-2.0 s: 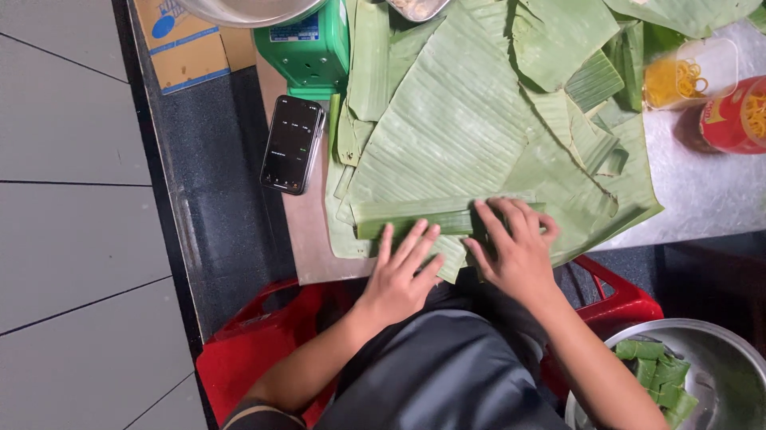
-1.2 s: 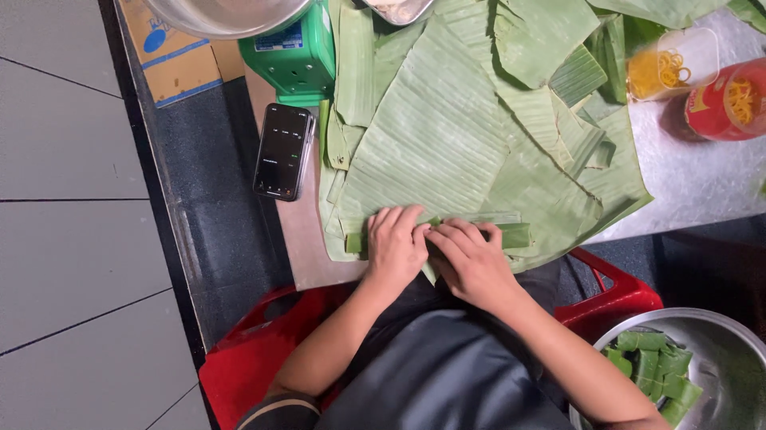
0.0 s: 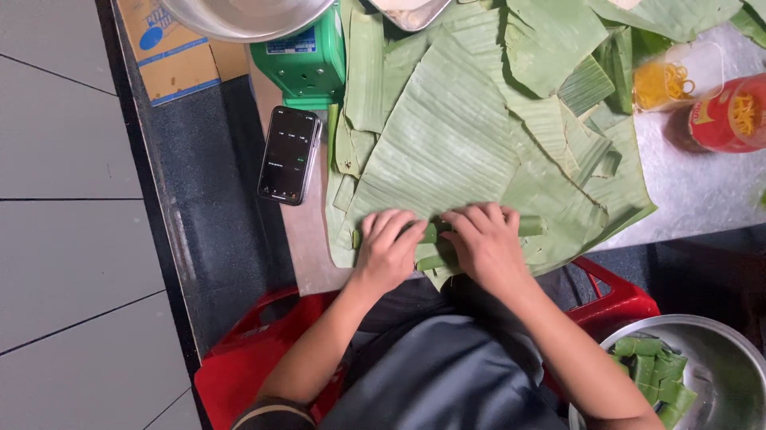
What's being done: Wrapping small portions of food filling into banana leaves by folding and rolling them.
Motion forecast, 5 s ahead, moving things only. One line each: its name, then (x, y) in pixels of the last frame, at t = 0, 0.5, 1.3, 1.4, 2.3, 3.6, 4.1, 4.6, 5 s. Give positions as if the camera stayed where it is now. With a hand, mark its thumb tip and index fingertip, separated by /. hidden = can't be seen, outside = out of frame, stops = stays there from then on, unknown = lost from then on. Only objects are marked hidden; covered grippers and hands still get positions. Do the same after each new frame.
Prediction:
left hand: (420, 231)/(426, 224) (421, 274)/(394, 227) (420, 271)/(394, 225) (419, 270)/(395, 225) (487, 278)/(448, 213) (403, 247)/(405, 231) (389, 246)/(409, 251) (396, 230)/(398, 249) (398, 228)/(391, 263)
right hand: (445, 234)/(443, 215) (442, 240)/(435, 221) (442, 261)/(456, 215) (453, 260)/(472, 215) (460, 252)/(474, 212) (469, 244)/(480, 218) (463, 242)/(454, 231) stops

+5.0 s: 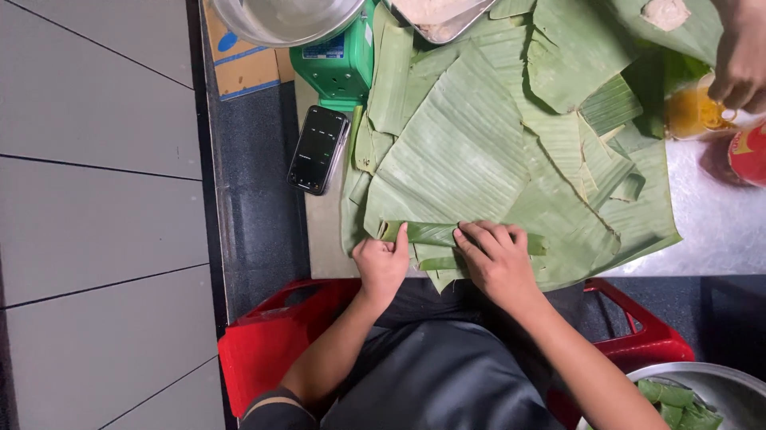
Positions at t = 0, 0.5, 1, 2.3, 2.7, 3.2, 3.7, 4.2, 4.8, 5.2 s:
banana leaf wrap: (452, 171) (457, 169) (451, 166) (449, 174) (451, 175) (453, 177) (461, 174) (462, 172) (467, 153) (464, 146)
left hand: (404, 227)/(393, 259) (404, 236)/(412, 228) (404, 234)/(410, 196) (435, 249)/(443, 213) (434, 250)/(444, 215) (443, 256)/(459, 225) (458, 267)/(468, 225) (471, 267)/(489, 218) (490, 252)/(501, 187) (484, 246)/(502, 171)
right hand: (461, 243)/(455, 238) (465, 242)/(456, 240) (464, 241)/(453, 238) (495, 253)/(490, 246) (490, 231)/(491, 236) (482, 238)/(482, 247) (481, 238)/(483, 231) (493, 241)/(496, 238) (486, 246)/(497, 217) (476, 237)/(484, 242)

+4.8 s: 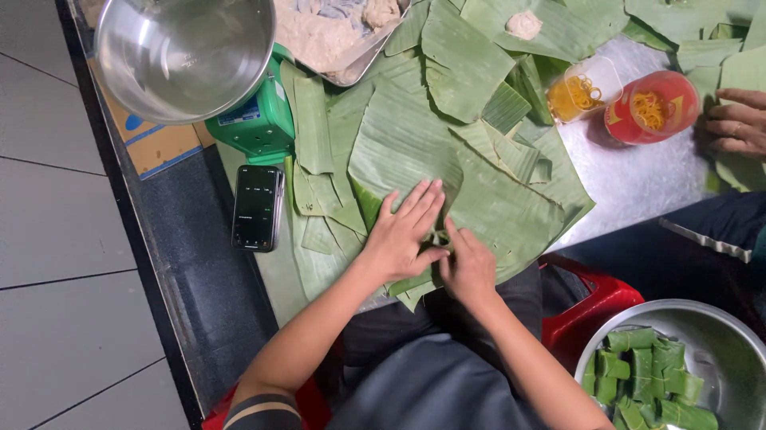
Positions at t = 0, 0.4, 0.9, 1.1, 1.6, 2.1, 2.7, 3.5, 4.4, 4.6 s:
banana leaf wrap: (405, 173) (399, 168) (398, 195) (395, 195) (390, 200) (389, 195) (388, 200) (399, 203) (398, 188) (400, 187)
left hand: (451, 257)/(443, 196) (444, 253)/(439, 182) (416, 265)/(399, 249) (404, 262)/(395, 238) (407, 266)/(411, 245) (392, 267)/(403, 259) (388, 268)/(402, 259) (395, 268)/(378, 240) (364, 251)/(356, 248) (371, 248)/(370, 246)
right hand: (446, 253)/(448, 224) (435, 248)/(444, 250) (425, 259)/(423, 228) (425, 266)/(419, 232) (422, 266)/(406, 243) (414, 258)/(399, 206) (401, 191)/(399, 147) (435, 263)/(441, 237) (441, 213)/(445, 224) (442, 217)/(445, 215)

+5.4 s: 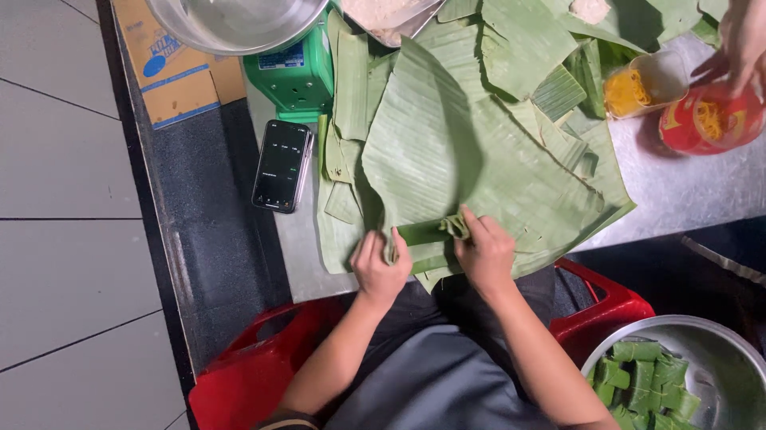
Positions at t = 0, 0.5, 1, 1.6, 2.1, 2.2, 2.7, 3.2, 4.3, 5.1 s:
banana leaf wrap: (423, 171) (417, 168) (424, 169) (423, 161) (420, 165) (420, 168) (436, 175) (430, 175) (435, 166) (446, 151)
left hand: (394, 230)/(396, 242) (432, 249)/(427, 217) (411, 242)/(406, 212) (415, 246)/(438, 227) (415, 246)/(435, 233) (414, 242)/(434, 233) (394, 244)/(424, 237) (386, 241)/(413, 222) (394, 213)/(407, 201) (417, 180)/(425, 172)
right hand: (464, 227)/(462, 214) (458, 230)/(455, 209) (446, 252)/(441, 213) (458, 216)/(426, 191) (430, 172)/(435, 99) (427, 175)/(438, 111) (440, 261)/(436, 233) (437, 247)/(430, 227) (435, 224)/(434, 207) (452, 207)/(440, 179)

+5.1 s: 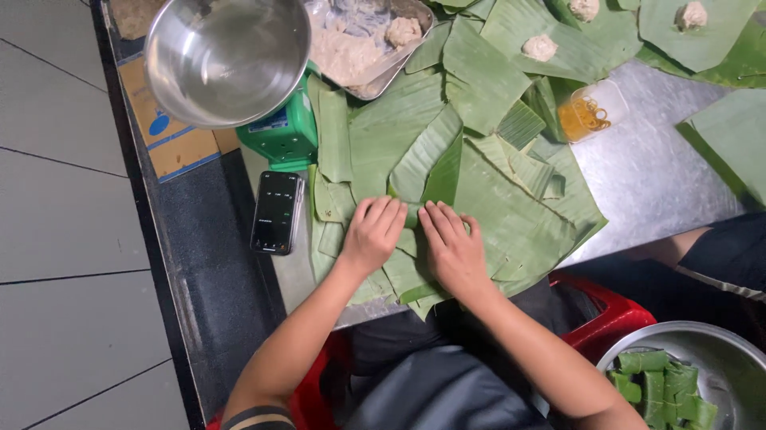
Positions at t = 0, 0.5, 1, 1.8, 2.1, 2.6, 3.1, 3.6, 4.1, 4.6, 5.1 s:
banana leaf wrap: (424, 185) (450, 223) (454, 205) (454, 213) (451, 233) (456, 226) (454, 255) (469, 277) (471, 273) (489, 273) (479, 272)
left hand: (400, 214)/(407, 206) (421, 262)/(432, 249) (431, 236)/(450, 221) (421, 248)/(443, 220) (421, 258)/(443, 237) (432, 234)/(438, 224) (443, 264)/(457, 239) (455, 276)/(463, 260) (443, 283)/(458, 230) (457, 284)/(487, 279) (441, 286)/(469, 273)
right hand: (435, 235)/(421, 210) (464, 260)/(452, 247) (467, 257)/(446, 228) (476, 241)/(459, 223) (474, 249)/(467, 236) (464, 243)/(461, 215) (484, 268)/(470, 242) (480, 290)/(500, 277) (486, 266)/(503, 276) (485, 268)/(511, 261) (474, 262)/(506, 263)

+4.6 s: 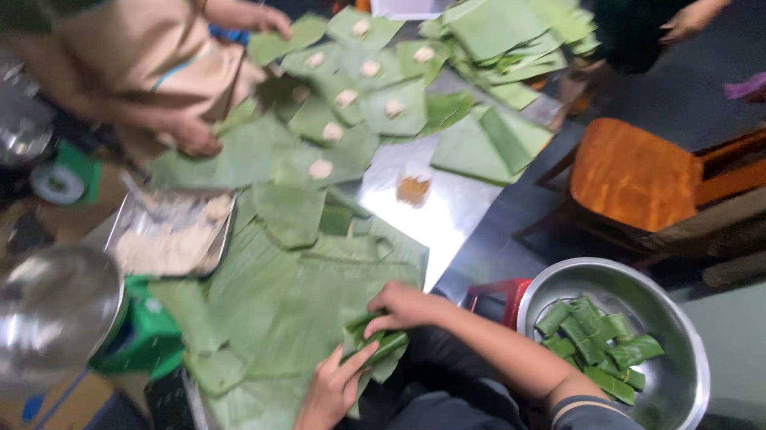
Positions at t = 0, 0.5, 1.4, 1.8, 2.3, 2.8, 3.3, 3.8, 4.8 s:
banana leaf wrap: (375, 339) (367, 343) (352, 342) (349, 351) (367, 353) (369, 347) (365, 364) (370, 361) (358, 358)
left hand: (360, 365)/(375, 345) (350, 376)/(361, 349) (334, 372)/(348, 357) (343, 364)/(339, 348) (349, 356)/(358, 341) (350, 357)/(364, 358) (348, 358)/(348, 340) (379, 385)/(362, 332) (366, 364)/(343, 324)
right hand: (366, 337)/(385, 318) (354, 340)/(380, 323) (356, 338)/(356, 330) (358, 351)/(350, 339) (371, 343)/(365, 337) (367, 340)/(366, 345) (373, 367)/(362, 358) (364, 357)/(364, 360) (344, 350)/(337, 350)

